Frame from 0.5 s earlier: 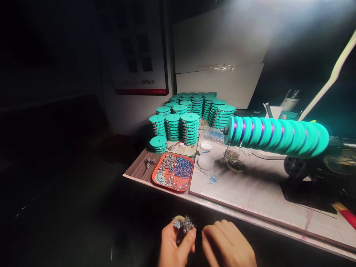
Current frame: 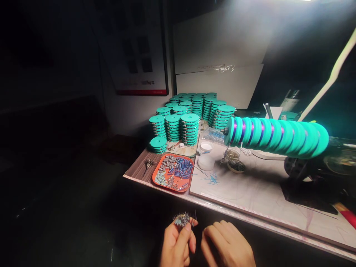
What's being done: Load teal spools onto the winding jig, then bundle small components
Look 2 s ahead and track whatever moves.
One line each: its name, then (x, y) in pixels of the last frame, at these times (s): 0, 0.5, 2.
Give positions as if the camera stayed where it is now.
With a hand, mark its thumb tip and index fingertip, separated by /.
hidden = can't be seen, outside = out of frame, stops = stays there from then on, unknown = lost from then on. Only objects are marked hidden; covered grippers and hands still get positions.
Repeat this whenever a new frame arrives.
left hand: (193, 221)/(195, 224) (195, 222)/(193, 229) (196, 224)/(192, 232)

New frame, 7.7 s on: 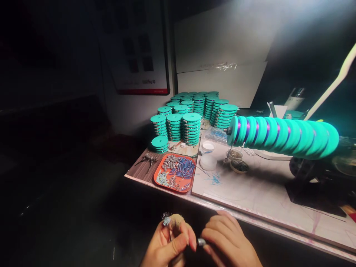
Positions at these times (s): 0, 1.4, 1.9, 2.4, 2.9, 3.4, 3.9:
bundle of small light-blue and metal components: (166, 220) hidden hidden (187, 224) (187, 227) (180, 222) (182, 226)
bunch of dark metal swivels: (152, 159) (146, 158) (145, 167) (197, 220) (197, 221) (190, 220) (192, 222)
left hand: (187, 233)/(187, 243) (147, 160)/(144, 160) (161, 177)/(158, 178) (203, 228)/(201, 225) (205, 230)/(201, 225) (204, 226)/(200, 231) (202, 228)/(195, 229)

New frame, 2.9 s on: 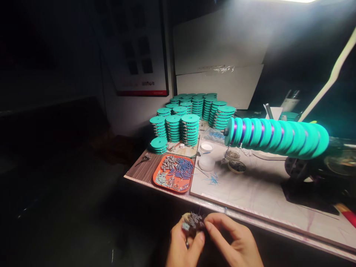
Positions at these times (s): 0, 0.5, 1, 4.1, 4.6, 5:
bundle of small light-blue and metal components: (186, 226) (179, 222) (181, 226) (131, 168) (162, 189) (175, 209)
bunch of dark metal swivels: (195, 220) (189, 219) (190, 221) (145, 160) (125, 180) hidden
left hand: (203, 229)/(199, 224) (202, 225)/(198, 230) (200, 227)/(194, 228) (148, 172)/(145, 174) (166, 192)/(166, 189) (182, 210)/(180, 220)
right hand: (207, 225)/(204, 231) (210, 230)/(207, 235) (205, 225)/(200, 228) (214, 236)/(208, 244) unknown

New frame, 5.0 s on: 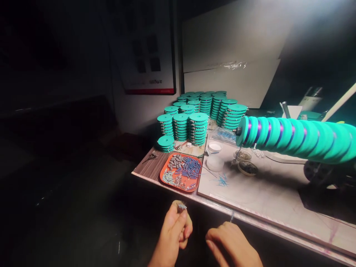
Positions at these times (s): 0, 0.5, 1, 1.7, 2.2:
bundle of small light-blue and metal components: (182, 207) (186, 214) (187, 215) (188, 222) (177, 213)
left hand: (189, 209)/(187, 218) (198, 217)/(194, 226) (198, 218)/(194, 226) (201, 227)/(201, 233) (188, 213)/(194, 243)

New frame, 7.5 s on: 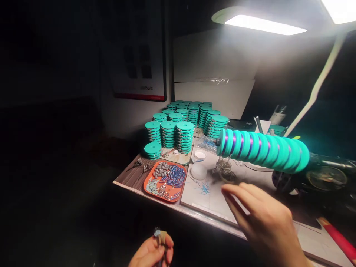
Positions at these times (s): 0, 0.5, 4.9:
right hand: (225, 195)/(221, 195) (207, 175)/(206, 180) unknown

